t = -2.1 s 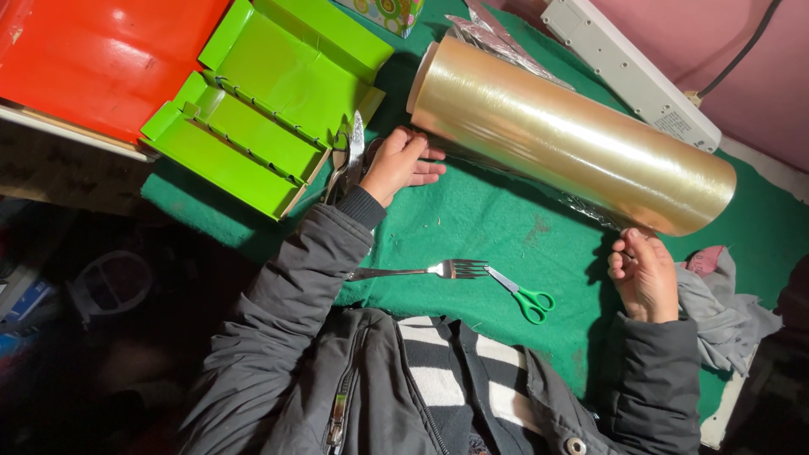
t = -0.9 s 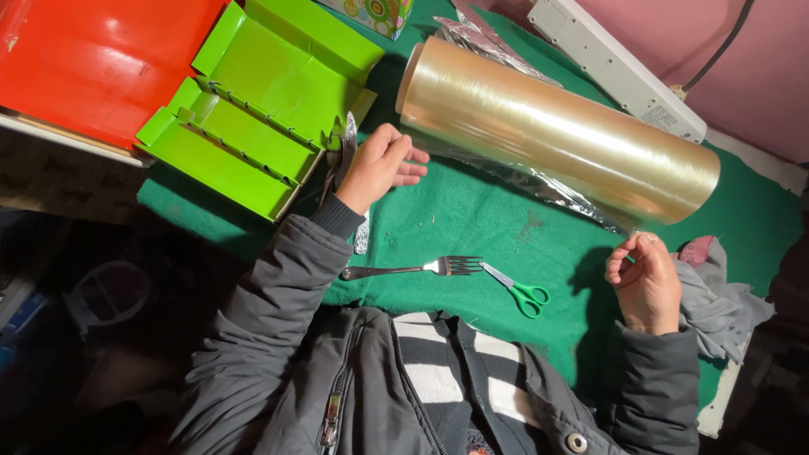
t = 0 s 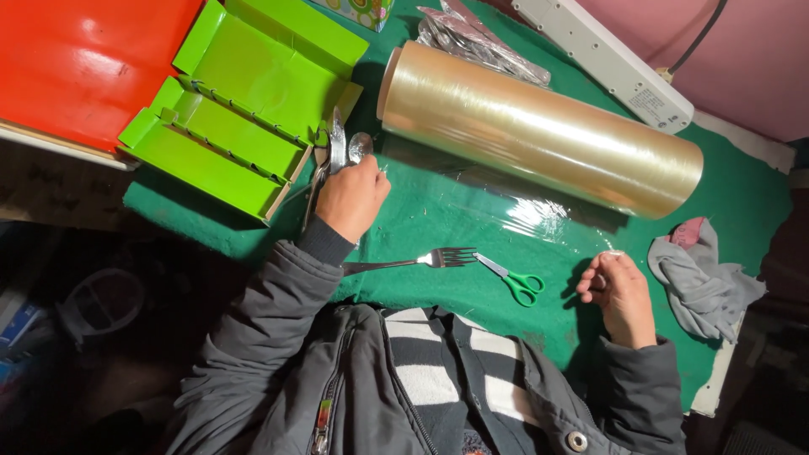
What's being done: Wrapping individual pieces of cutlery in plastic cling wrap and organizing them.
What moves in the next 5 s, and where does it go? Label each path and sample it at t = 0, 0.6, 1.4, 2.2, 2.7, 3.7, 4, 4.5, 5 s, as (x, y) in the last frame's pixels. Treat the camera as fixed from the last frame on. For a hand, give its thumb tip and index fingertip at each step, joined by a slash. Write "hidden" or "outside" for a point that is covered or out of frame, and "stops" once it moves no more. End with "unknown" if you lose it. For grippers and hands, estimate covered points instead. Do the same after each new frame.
large roll of cling wrap: (541, 130) (535, 144) (539, 138) (549, 120) (563, 117) stops
large metal spoon: hidden hidden hidden hidden (324, 195) (354, 141) (473, 199) (489, 200) (492, 197)
left hand: (383, 174)/(370, 177) (400, 196)/(399, 185) (436, 239)/(430, 194) (435, 246)/(428, 196) (360, 165)/(343, 149) (358, 152)/(321, 111) (447, 187)/(440, 166) (453, 191)/(441, 177) (457, 187)/(444, 175)
right hand: (608, 255)/(597, 264) (590, 261)/(602, 268) (550, 240)/(550, 204) (548, 235)/(568, 182) (556, 235)/(577, 192) (550, 246)/(558, 220) (520, 247)/(528, 212) (538, 222)/(531, 201) (536, 219)/(533, 202)

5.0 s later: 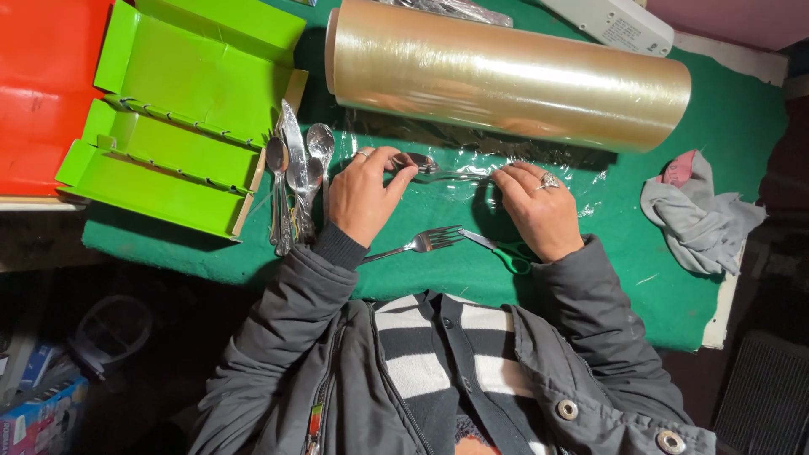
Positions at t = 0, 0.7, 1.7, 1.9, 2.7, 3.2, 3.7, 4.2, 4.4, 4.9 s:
large metal spoon: (453, 174) (456, 165) (456, 163) (455, 162) (459, 157) (461, 156) (466, 157) (474, 155) stops
left hand: (414, 170)/(398, 160) (396, 196)/(392, 180) (391, 190)/(392, 187) (393, 191)/(391, 189) (396, 191)/(389, 188) (399, 178)/(391, 177) (407, 147)/(397, 146) (410, 142)/(405, 141) (408, 142)/(404, 141) (404, 145)/(402, 143)
right hand: (504, 190)/(497, 173) (499, 194)/(490, 175) (489, 178)/(477, 164) (489, 177)/(476, 161) (491, 174)/(484, 160) (479, 195)/(481, 173) (492, 190)/(497, 181) (523, 162)/(525, 157) (530, 159)/(531, 153) (555, 163)/(548, 157)

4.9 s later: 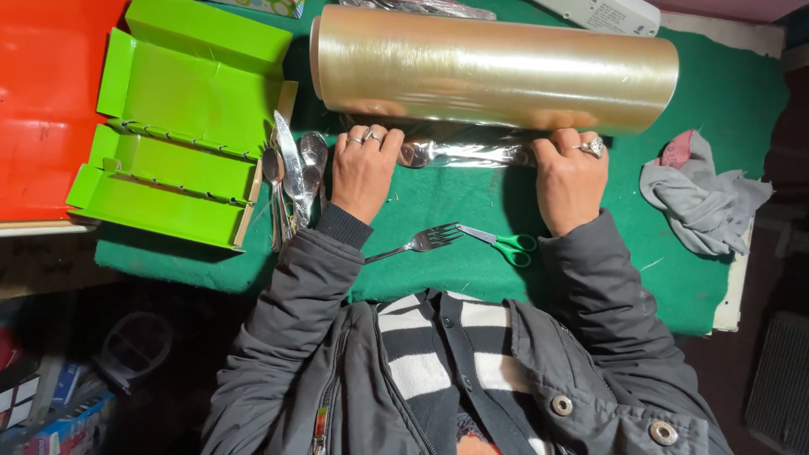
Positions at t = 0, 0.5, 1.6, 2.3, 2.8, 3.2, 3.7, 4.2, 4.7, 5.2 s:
large roll of cling wrap: (494, 70) (494, 70) (494, 70) (494, 70) (494, 70) (494, 70) (495, 76) (492, 79) (485, 99) (482, 98)
large metal spoon: (460, 153) (459, 153) (455, 155) (454, 153) (449, 147) (449, 145) (451, 139) (457, 153) (456, 181) (458, 178)
left hand: (391, 147)/(389, 145) (387, 149)/(392, 144) (405, 171)/(406, 162) (404, 163)/(407, 149) (408, 153)/(404, 152) (415, 142)/(408, 141) (415, 138)/(408, 138) (414, 152)/(411, 148) (412, 179)/(407, 175) (406, 179)/(400, 174)
right hand: (544, 153)/(536, 148) (489, 183)/(476, 163) (490, 176)/(473, 160) (489, 167)/(478, 154) (492, 165)/(483, 153) (493, 162)/(486, 151) (501, 161)/(485, 146) (504, 166)/(497, 159) (500, 179)/(494, 171) (493, 186)/(485, 174)

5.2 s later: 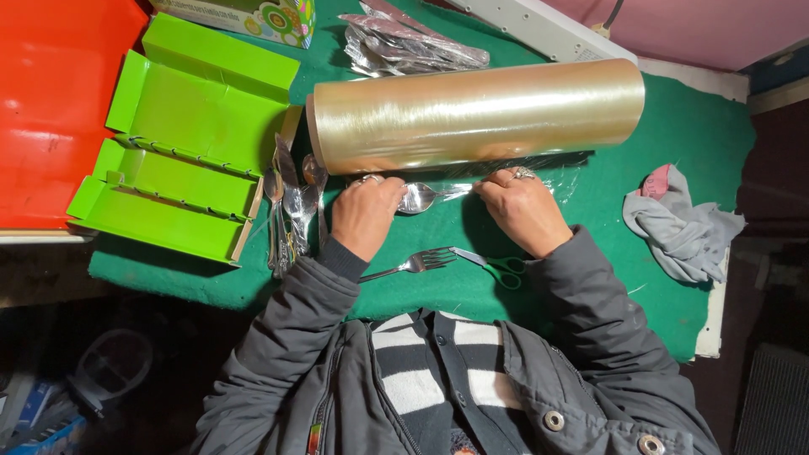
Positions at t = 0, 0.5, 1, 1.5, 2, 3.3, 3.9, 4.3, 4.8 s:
left hand: (404, 191)/(398, 187) (374, 196)/(359, 197) (418, 212)/(420, 185) (414, 209)/(418, 199) (422, 204)/(431, 187) (421, 214)/(424, 173) (416, 213)/(413, 185) (416, 213)/(410, 188) (417, 216)/(406, 188)
right hand: (486, 200)/(479, 189) (491, 204)/(467, 184) (495, 204)/(470, 181) (530, 201)/(529, 178) (490, 223)/(482, 189) (509, 200)/(500, 178) (502, 189)/(492, 177) (496, 190)/(492, 181) (494, 196)/(493, 189)

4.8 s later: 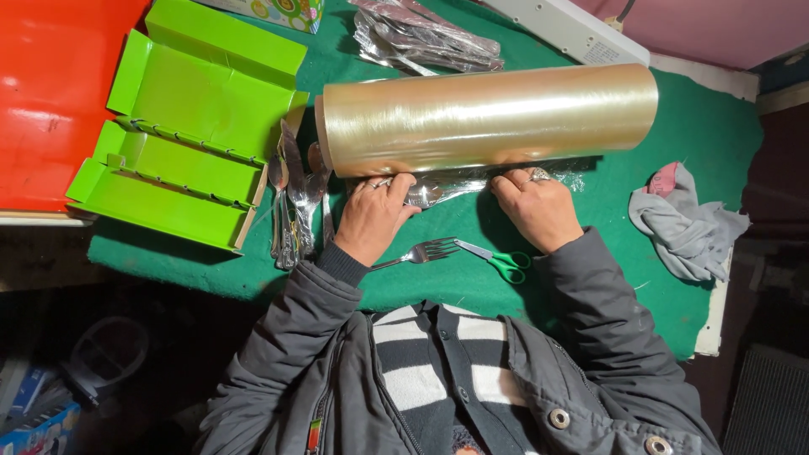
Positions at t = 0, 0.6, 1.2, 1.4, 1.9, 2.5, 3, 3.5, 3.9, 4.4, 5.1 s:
green-handled scissors: (493, 258) (493, 258) (493, 258) (493, 258) (495, 256) (589, 214) (620, 183) (608, 179) (600, 177) (594, 179) (583, 177)
right hand: (498, 192)/(498, 185) (497, 199)/(497, 190) (560, 193)/(545, 178) (588, 193)/(573, 181) (511, 275)/(505, 253) (599, 235)/(606, 211) (639, 199)/(636, 182) (633, 191)/(626, 177) (626, 188)/(616, 175) (616, 194)/(612, 180) (600, 194)/(597, 177)

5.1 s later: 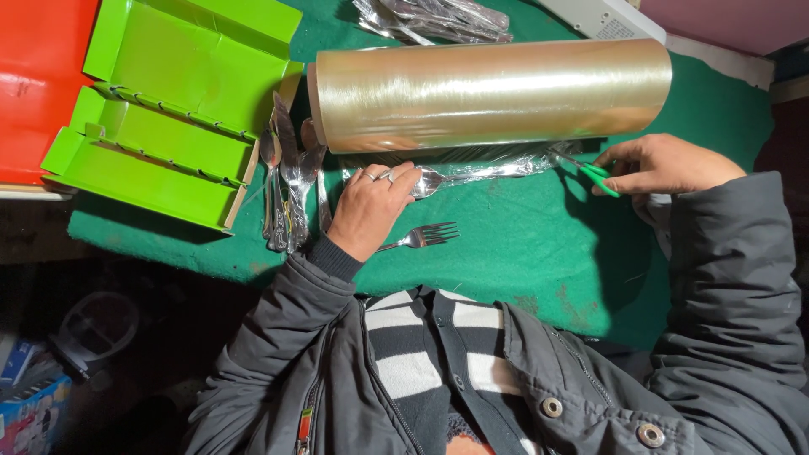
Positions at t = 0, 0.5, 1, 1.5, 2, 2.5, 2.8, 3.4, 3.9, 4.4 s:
green-handled scissors: (584, 167) (586, 174) (579, 169) (571, 170) (554, 170) (532, 171) (519, 174) (513, 174) (493, 178) (494, 183)
right hand: (601, 186)/(599, 168) (603, 189)/(601, 178) (593, 192)/(596, 168) (589, 189)/(590, 166) (571, 190)/(566, 167) (547, 187)/(540, 169) (538, 193)/(530, 170) (534, 192)/(524, 170) (515, 195)/(502, 174) (517, 201)/(506, 178)

